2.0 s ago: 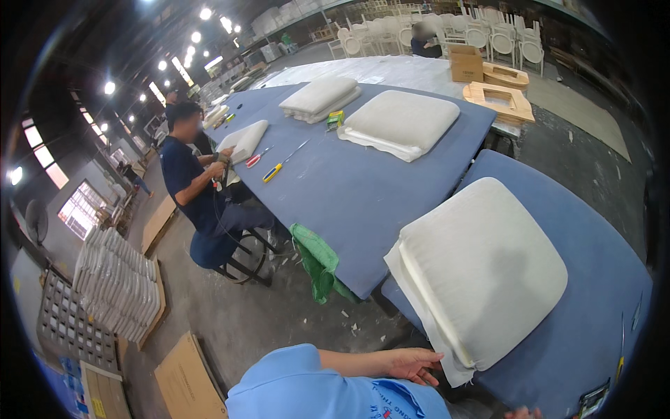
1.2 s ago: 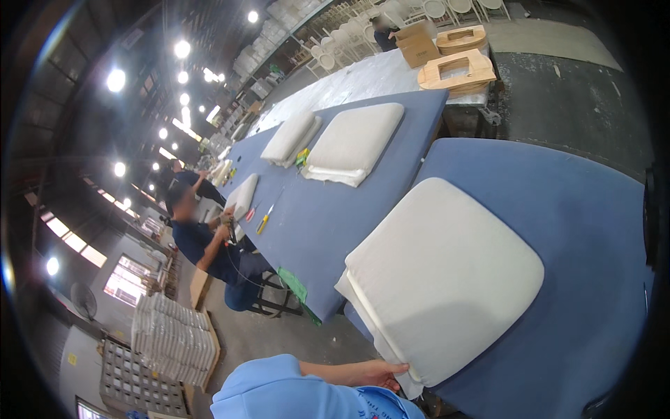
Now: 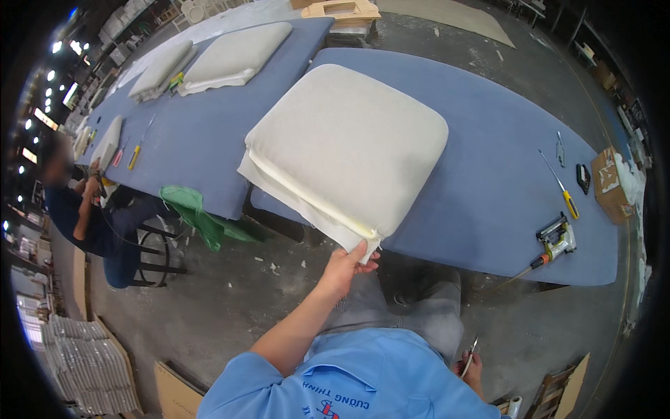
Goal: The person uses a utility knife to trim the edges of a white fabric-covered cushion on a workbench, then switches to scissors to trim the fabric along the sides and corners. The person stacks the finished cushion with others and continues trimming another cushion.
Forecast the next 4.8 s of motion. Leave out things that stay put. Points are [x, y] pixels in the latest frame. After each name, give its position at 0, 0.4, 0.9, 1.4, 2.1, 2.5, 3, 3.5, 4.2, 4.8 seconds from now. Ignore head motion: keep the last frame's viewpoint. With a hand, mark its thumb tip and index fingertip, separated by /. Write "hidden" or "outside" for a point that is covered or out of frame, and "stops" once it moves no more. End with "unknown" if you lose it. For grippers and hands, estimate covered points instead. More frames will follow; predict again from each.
white fabric-covered cushion: [345, 152] [340, 164] stops
red and white scissors: [470, 356] [486, 329] [422, 279] [408, 263] [401, 256] [397, 257] [389, 261] [378, 267] [371, 270] [364, 277]
triangular white fabric scrap: hidden hidden hidden hidden hidden hidden hidden hidden [344, 273] [340, 286]
left hand: [364, 240]/[372, 244] [338, 258]/[348, 259] [358, 259]/[367, 261] [362, 264]/[370, 267] [363, 266]/[373, 269] [362, 267]/[374, 269] [360, 268]/[372, 269] [358, 272]/[368, 275] [357, 277]/[366, 279] [351, 294]/[359, 292]
right hand: [465, 348]/[464, 350] [476, 337]/[476, 323] [420, 292]/[414, 288] [402, 274]/[403, 275] [398, 274]/[396, 266] [393, 275]/[394, 268] [384, 278]/[386, 268] [369, 282]/[378, 274] [361, 284]/[366, 266] [359, 292]/[364, 278]

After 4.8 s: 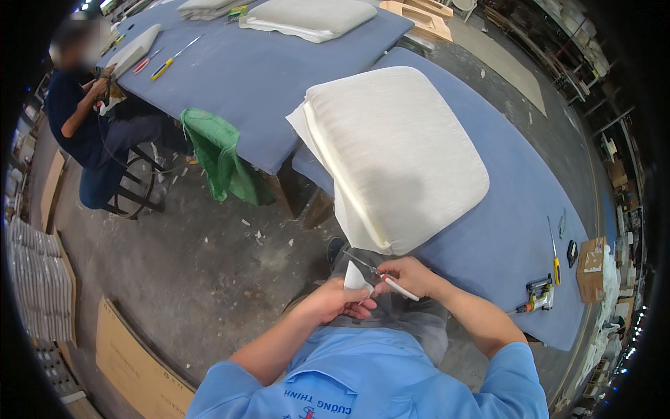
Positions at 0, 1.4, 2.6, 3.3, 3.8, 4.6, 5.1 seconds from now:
red and white scissors: [381, 275] [415, 297] [411, 290] [413, 289] [417, 284] [427, 291] [427, 301]
triangular white fabric scrap: [355, 279] [380, 252] [376, 245] [374, 244] [374, 246] [346, 256] [200, 155]
left hand: [366, 289]/[371, 289] [389, 245]/[386, 240] [393, 245]/[395, 245] [389, 243]/[392, 245] [389, 244]/[392, 245] [357, 256]/[354, 255] [207, 155]/[200, 148]
right hand: [376, 290]/[377, 277] [411, 301]/[404, 302] [400, 292]/[402, 296] [401, 291]/[406, 298] [406, 287]/[413, 296] [423, 295]/[415, 296] [420, 307]/[414, 304]

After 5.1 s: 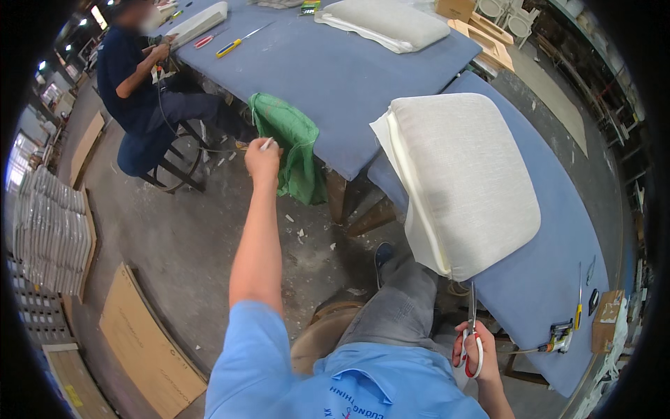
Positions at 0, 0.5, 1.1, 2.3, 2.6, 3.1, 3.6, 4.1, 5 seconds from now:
red and white scissors: [471, 329] [460, 337] [454, 331] [449, 318] [448, 318] [452, 318] [453, 317] [455, 319] [473, 313]
left hand: [275, 145]/[267, 136] [381, 246]/[385, 249] [446, 268]/[448, 273] [448, 272]/[446, 275] [449, 271]/[451, 273] [446, 272]/[448, 274] [445, 271]/[448, 273] [449, 269]/[450, 273] [443, 280]/[444, 287]
right hand: [464, 334]/[458, 330] [452, 344]/[447, 337] [448, 334]/[442, 330] [442, 315]/[436, 319] [441, 317]/[436, 320] [443, 317]/[438, 322] [444, 318]/[442, 321] [446, 322]/[444, 321] [467, 320]/[463, 318]

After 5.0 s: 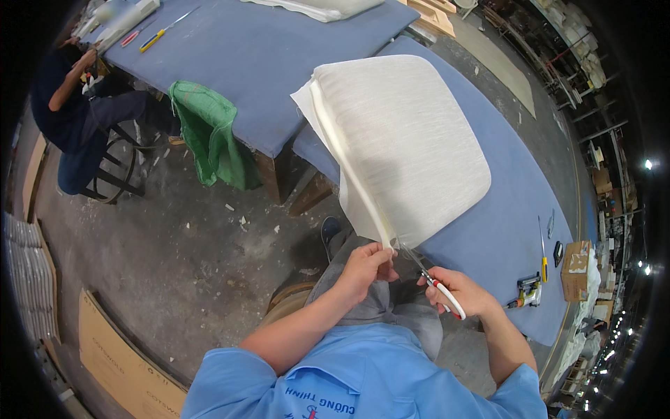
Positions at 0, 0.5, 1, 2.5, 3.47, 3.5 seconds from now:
white fabric-covered cushion: [396, 148] [400, 148] [400, 148] [400, 148] [433, 190] [433, 191]
red and white scissors: [430, 280] [449, 284] [470, 283] [482, 287] [404, 281] [404, 281]
small white foam offcut: [392, 250] [250, 200] hidden hidden hidden hidden
left hand: [391, 249]/[394, 255] [253, 201]/[247, 196] [259, 170]/[264, 165] [355, 264]/[361, 264] [353, 234]/[356, 233] [353, 234]/[356, 234]
right hand: [424, 289]/[421, 286] [444, 293]/[435, 288] [466, 283]/[458, 280] [479, 290]/[474, 283] [396, 300]/[398, 279] [395, 299]/[398, 278]

